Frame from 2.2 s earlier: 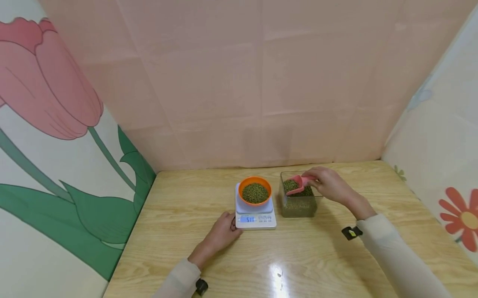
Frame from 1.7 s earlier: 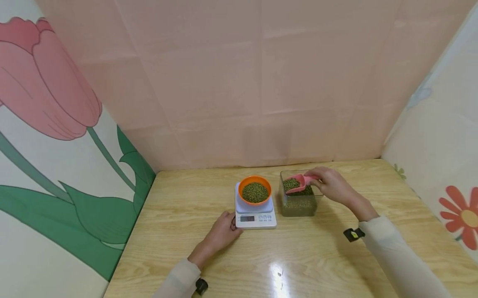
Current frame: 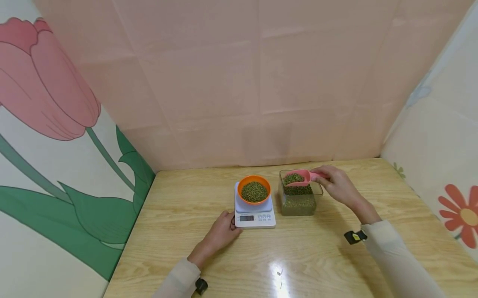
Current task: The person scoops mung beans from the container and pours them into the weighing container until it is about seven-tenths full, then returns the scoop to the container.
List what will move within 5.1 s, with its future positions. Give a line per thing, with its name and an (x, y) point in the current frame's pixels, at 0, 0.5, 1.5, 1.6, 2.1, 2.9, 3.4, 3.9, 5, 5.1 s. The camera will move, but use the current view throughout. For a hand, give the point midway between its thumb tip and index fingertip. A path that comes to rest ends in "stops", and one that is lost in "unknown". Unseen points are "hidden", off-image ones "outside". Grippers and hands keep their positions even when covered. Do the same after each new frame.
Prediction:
pink plastic scoop: (302, 177) (303, 176) (301, 172) (299, 172) (289, 172) (280, 174) (276, 175) (275, 175) stops
right hand: (320, 175) (321, 175) (320, 171) (318, 171) (307, 171) (296, 172) (294, 173) (291, 173) (287, 173) (287, 173)

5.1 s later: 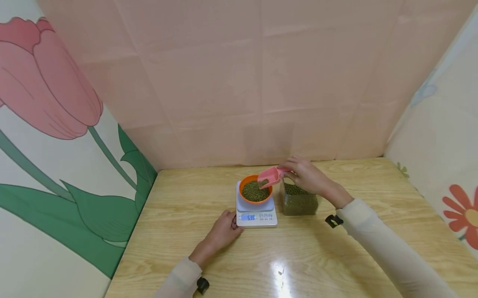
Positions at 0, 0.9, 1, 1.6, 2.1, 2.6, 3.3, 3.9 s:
pink plastic scoop: (273, 175) (273, 176) (273, 176) (273, 175) (280, 172) (287, 170) (299, 168) (304, 171)
right hand: (289, 173) (289, 173) (289, 173) (290, 171) (297, 169) (305, 168) (318, 165) (321, 169)

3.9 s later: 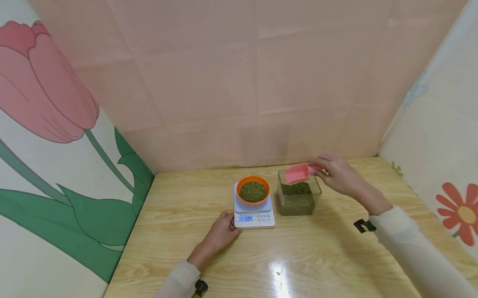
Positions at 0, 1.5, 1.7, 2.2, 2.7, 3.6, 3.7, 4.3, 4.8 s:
pink plastic scoop: (301, 171) (298, 182) (296, 183) (295, 183) (294, 183) (293, 182) (294, 182) (295, 180) (297, 179)
right hand: (318, 169) (312, 179) (311, 180) (308, 180) (307, 180) (306, 179) (307, 178) (312, 176) (314, 175)

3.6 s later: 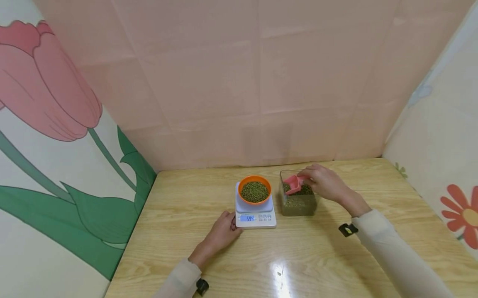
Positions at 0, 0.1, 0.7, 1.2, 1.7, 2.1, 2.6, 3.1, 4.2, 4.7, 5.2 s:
pink plastic scoop: (295, 182) (295, 182) (297, 180) (299, 179) (302, 177) (303, 176) (302, 173) (295, 171) (274, 174) (270, 177) (269, 177)
right hand: (308, 179) (309, 179) (314, 176) (316, 175) (320, 174) (322, 173) (321, 171) (314, 169) (290, 171) (285, 173) (285, 171)

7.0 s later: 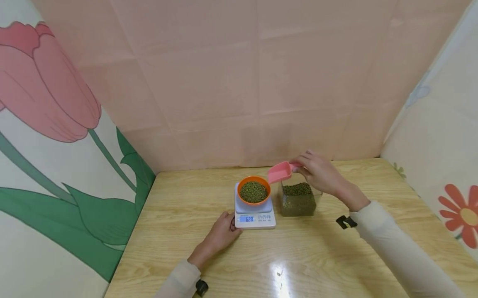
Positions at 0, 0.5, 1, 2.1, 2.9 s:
pink plastic scoop: (283, 171) (291, 169) (300, 169) (302, 185) (297, 188)
right hand: (301, 167) (309, 166) (317, 166) (315, 182) (309, 186)

